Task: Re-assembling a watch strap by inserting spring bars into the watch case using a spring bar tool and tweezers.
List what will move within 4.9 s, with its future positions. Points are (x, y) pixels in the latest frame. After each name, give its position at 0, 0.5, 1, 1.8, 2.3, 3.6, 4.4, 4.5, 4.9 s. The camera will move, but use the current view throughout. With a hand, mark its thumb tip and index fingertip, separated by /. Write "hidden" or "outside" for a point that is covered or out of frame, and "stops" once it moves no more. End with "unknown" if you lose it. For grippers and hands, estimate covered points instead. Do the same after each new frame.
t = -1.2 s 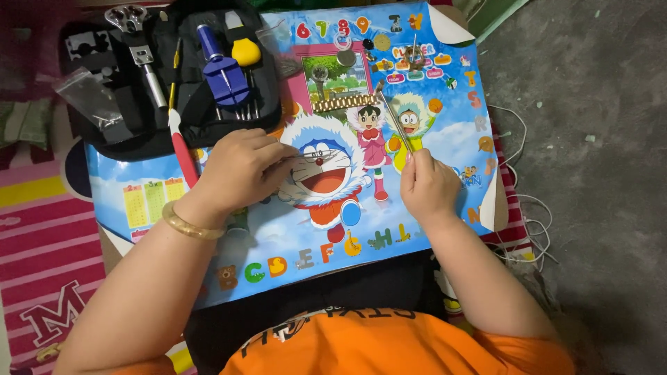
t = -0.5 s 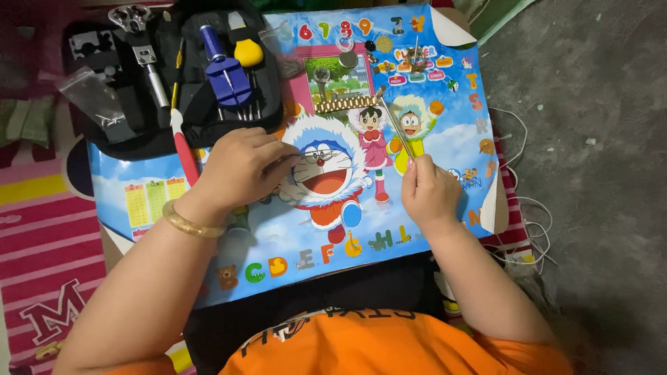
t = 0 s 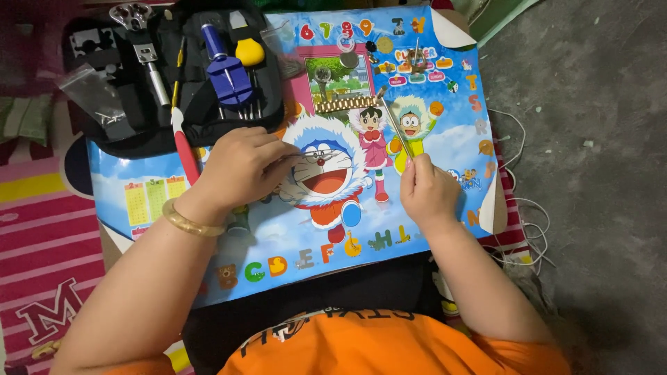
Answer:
long metal tweezers: (398, 128) (397, 128) (394, 127) (386, 126) (379, 135) (368, 135) (352, 133) stops
slim silver tweezers: (312, 154) (311, 154) (313, 155) (312, 155) (310, 151) (300, 123) (294, 119) stops
small metal watch link: (381, 92) (380, 92) (375, 93) (367, 89) (360, 105) (347, 104) (324, 107) stops
left hand: (294, 156)/(295, 154) (293, 159)/(296, 155) (295, 157)/(296, 153) (295, 158)/(295, 154) (294, 155)/(294, 151) (280, 130)/(280, 128) (271, 129)/(271, 124) stops
right hand: (410, 162)/(413, 174) (409, 162)/(412, 172) (407, 162)/(411, 171) (402, 161)/(405, 170) (394, 165)/(398, 171) (380, 167)/(384, 168) (373, 164)/(379, 171) stops

